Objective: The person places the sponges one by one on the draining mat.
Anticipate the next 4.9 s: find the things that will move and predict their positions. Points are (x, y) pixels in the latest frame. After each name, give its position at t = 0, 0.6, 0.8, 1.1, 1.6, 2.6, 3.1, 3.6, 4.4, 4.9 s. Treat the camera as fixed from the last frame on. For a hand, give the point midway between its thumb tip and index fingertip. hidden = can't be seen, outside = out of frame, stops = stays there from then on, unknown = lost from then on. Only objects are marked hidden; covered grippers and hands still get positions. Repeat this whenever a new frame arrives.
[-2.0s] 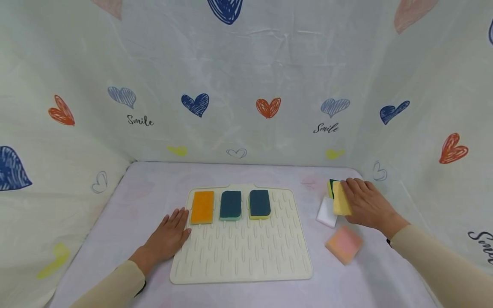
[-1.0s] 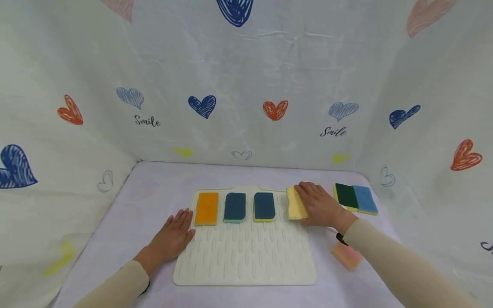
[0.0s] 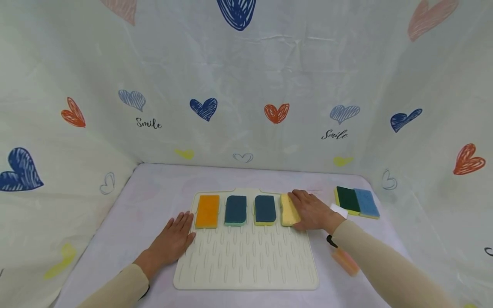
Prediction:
pink and orange sponge: (347, 261) (347, 261) (347, 261) (347, 261) (347, 261) (347, 261) (347, 261) (347, 261) (362, 252) (362, 241)
right hand: (290, 211) (289, 212) (289, 212) (290, 211) (289, 211) (323, 209) (354, 239) (358, 254) (359, 252) (363, 240)

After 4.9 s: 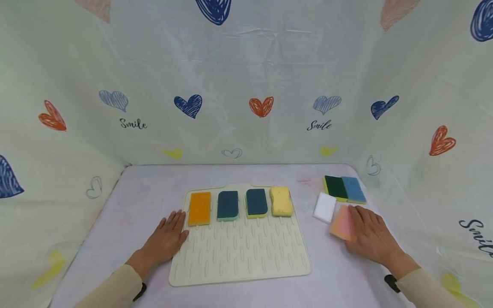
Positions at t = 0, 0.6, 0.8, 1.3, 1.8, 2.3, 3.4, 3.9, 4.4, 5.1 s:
pink and orange sponge: (345, 223) (320, 212) (309, 211) (266, 217) (230, 233) (201, 247) (192, 251) stops
right hand: (350, 226) (322, 214) (310, 213) (267, 218) (229, 235) (200, 249) (190, 254) (189, 255) (204, 236) (308, 202)

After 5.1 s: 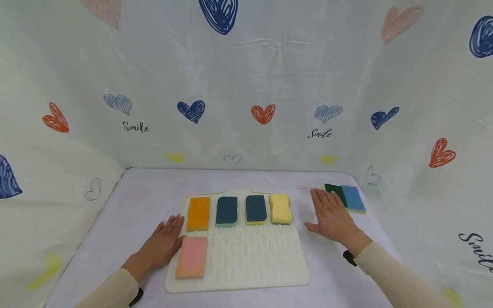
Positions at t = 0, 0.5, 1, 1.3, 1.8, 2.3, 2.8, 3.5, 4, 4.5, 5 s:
white sponge: (323, 216) (323, 216) (323, 216) (322, 215) (322, 204) (313, 201) (297, 202) (262, 222) (237, 241) (227, 255) (226, 256)
right hand: (308, 210) (327, 217) (324, 216) (322, 216) (323, 207) (313, 203) (296, 204) (260, 223) (232, 244) (222, 259) (221, 259)

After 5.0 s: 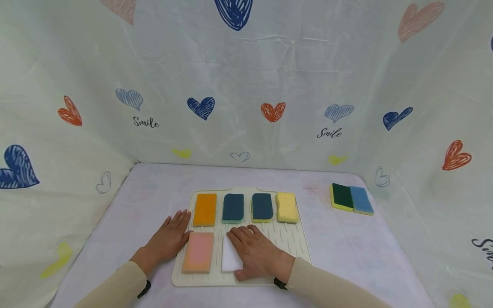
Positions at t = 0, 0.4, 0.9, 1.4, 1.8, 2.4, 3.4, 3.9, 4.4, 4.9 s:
right hand: (227, 256) (226, 257) (226, 256) (226, 256) (225, 255) (238, 240) (338, 189) (348, 196) (344, 198) (343, 198)

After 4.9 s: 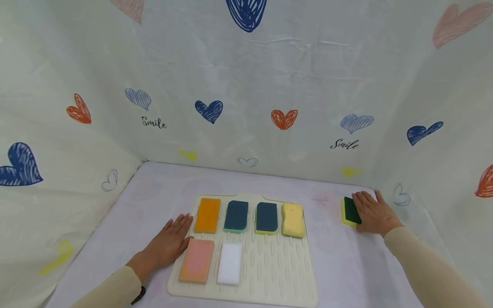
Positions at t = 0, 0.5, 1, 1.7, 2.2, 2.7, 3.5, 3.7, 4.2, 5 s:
dark green and yellow sponge: (352, 211) (352, 212) (349, 198) (327, 204) (309, 209) (293, 222) (273, 254) (270, 260) (267, 265) (267, 265)
right hand: (356, 214) (357, 215) (352, 203) (329, 206) (311, 211) (294, 224) (271, 255) (268, 261) (264, 266) (264, 268)

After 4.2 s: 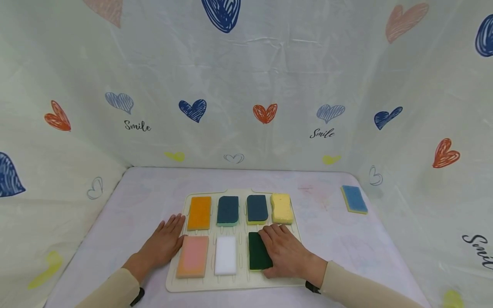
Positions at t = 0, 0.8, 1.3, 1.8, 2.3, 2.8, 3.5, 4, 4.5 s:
right hand: (258, 254) (257, 256) (256, 256) (255, 256) (259, 247) (301, 213) (354, 197) (356, 200) (357, 201)

